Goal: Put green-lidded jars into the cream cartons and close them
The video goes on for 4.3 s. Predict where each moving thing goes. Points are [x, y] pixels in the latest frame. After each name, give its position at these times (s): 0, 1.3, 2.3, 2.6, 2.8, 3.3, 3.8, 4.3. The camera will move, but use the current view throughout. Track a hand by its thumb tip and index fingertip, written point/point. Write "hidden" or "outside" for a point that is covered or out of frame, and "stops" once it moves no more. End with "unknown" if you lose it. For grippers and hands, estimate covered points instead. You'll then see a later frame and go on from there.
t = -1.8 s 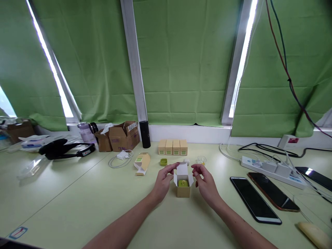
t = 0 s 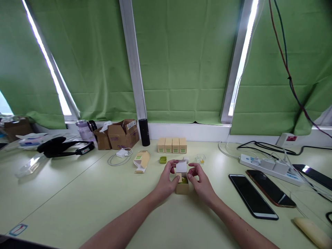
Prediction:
left hand: [179, 178]/[178, 163] [180, 177]/[177, 168] [175, 178]/[179, 175] [175, 177]/[177, 178] [178, 182]/[179, 182] [177, 182]/[179, 182] [176, 183]/[178, 184] [177, 184]/[177, 185]
right hand: [188, 174]/[188, 167] [185, 175]/[187, 168] [189, 179]/[187, 178] [189, 180]/[187, 180] [190, 181]/[188, 182] [190, 182]/[188, 183] [190, 183]/[188, 185] [190, 184]/[190, 188]

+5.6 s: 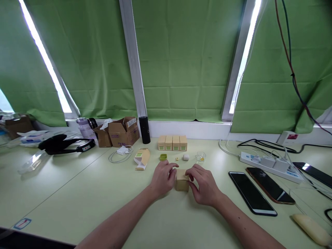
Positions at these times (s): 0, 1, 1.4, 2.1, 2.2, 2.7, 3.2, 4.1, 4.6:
small cream carton: [182, 181] [183, 178] [184, 176] [184, 176] [184, 176] [185, 169] [195, 141] [190, 144] [189, 142]
left hand: [174, 170]/[178, 169] [173, 170]/[177, 170] [174, 174]/[177, 176] [170, 172]/[172, 174] [170, 172]/[172, 174] [171, 172]/[173, 174] [173, 172]/[175, 176] [174, 174]/[176, 178] [174, 174]/[176, 178]
right hand: [193, 183]/[187, 179] [193, 179]/[188, 171] [195, 174]/[192, 168] [197, 174]/[192, 165] [193, 174]/[189, 164] [190, 171]/[185, 159] [196, 141]/[195, 135] [191, 148]/[193, 145] [190, 146]/[191, 143]

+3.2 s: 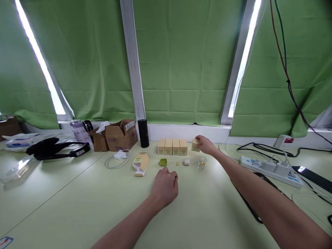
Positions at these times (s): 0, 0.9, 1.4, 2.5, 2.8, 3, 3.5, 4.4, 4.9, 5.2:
green square lid: [163, 162] [163, 162] [163, 162] [163, 162] [165, 162] [170, 165] [185, 174] [185, 176] [188, 176] [188, 182]
left hand: [174, 178]/[176, 182] [175, 180]/[178, 184] [176, 180]/[178, 185] [163, 167]/[161, 157] [164, 167]/[164, 160] [168, 169]/[170, 162] [184, 180]/[184, 170] [179, 168]/[181, 184] [180, 180]/[185, 168] [183, 186]/[192, 175]
right hand: [197, 145]/[195, 139] [192, 152]/[193, 149] [190, 150]/[192, 147] [185, 188]/[183, 189] [186, 189]/[183, 189] [187, 188]/[181, 185] [193, 180]/[187, 171] [188, 182]/[186, 170] [190, 179]/[188, 173] [189, 178]/[185, 175]

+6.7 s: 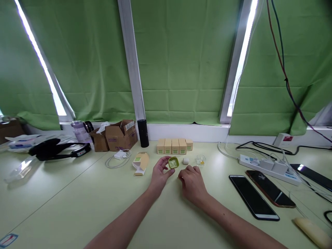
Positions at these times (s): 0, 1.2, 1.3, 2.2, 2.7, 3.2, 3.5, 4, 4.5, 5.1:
green square lid: [173, 163] [182, 171] [183, 172] [184, 176] [185, 176] [185, 176] [185, 177] [185, 177] [185, 178] [183, 173]
small yellow pronged insert: hidden [190, 169] [190, 171] [186, 175] [187, 175] [187, 176] [187, 176] [187, 177] hidden hidden
left hand: [176, 169]/[170, 158] [182, 179]/[181, 166] [183, 180]/[182, 166] [184, 184]/[187, 169] [184, 185]/[187, 170] [184, 185]/[187, 170] [184, 185]/[188, 170] [185, 186]/[187, 171] [185, 185]/[188, 171] [182, 181]/[184, 168]
right hand: [185, 178]/[181, 180] [192, 169]/[190, 167] [191, 170]/[189, 168] [192, 176]/[186, 176] [193, 176]/[185, 173] [192, 175]/[187, 175] [192, 176]/[187, 176] [191, 177]/[187, 178] [192, 177]/[187, 180] [193, 181]/[187, 171]

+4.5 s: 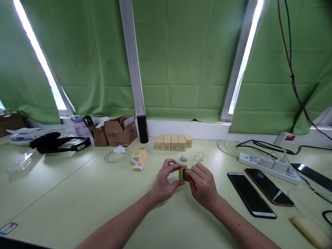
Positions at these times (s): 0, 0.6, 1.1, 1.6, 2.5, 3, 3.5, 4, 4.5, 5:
green square lid: [182, 174] [181, 169] [183, 170] [183, 171] [183, 171] [183, 171] [183, 171] [183, 171] [184, 170] [188, 167]
left hand: [182, 181]/[186, 167] [180, 177]/[182, 164] [180, 176]/[180, 163] [178, 172]/[179, 172] [177, 171]/[178, 174] [177, 171]/[178, 173] [177, 171]/[177, 173] [176, 170]/[177, 173] [175, 169]/[176, 173] [170, 167]/[173, 163]
right hand: [189, 174]/[184, 177] [190, 177]/[184, 167] [189, 176]/[184, 163] [189, 176]/[184, 165] [188, 176]/[183, 166] [188, 176]/[183, 167] [188, 176]/[183, 166] [188, 176]/[183, 166] [188, 175]/[184, 165] [191, 173]/[186, 161]

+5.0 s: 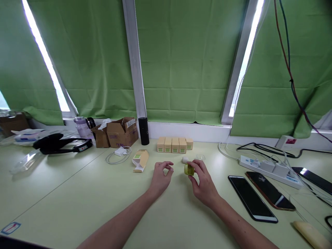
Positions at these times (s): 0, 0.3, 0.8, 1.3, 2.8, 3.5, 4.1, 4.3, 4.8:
green square lid: [189, 169] [185, 173] [183, 173] [183, 174] [181, 168] [183, 173] [179, 170] [176, 166] [175, 164]
small yellow pronged insert: [184, 170] hidden hidden hidden [181, 175] [177, 176] hidden hidden hidden
left hand: [171, 169]/[174, 165] [179, 178]/[181, 165] [180, 178]/[184, 168] [178, 177]/[183, 167] [178, 170]/[178, 164] [177, 169]/[180, 174] [180, 177]/[179, 165] [178, 171]/[176, 161] [175, 166]/[174, 160]
right hand: [192, 176]/[187, 163] [189, 178]/[184, 170] [189, 179]/[182, 173] [188, 178]/[181, 173] [189, 178]/[185, 166] [186, 176]/[185, 167] [189, 172]/[186, 169] [190, 171]/[186, 165] [186, 162]/[183, 161]

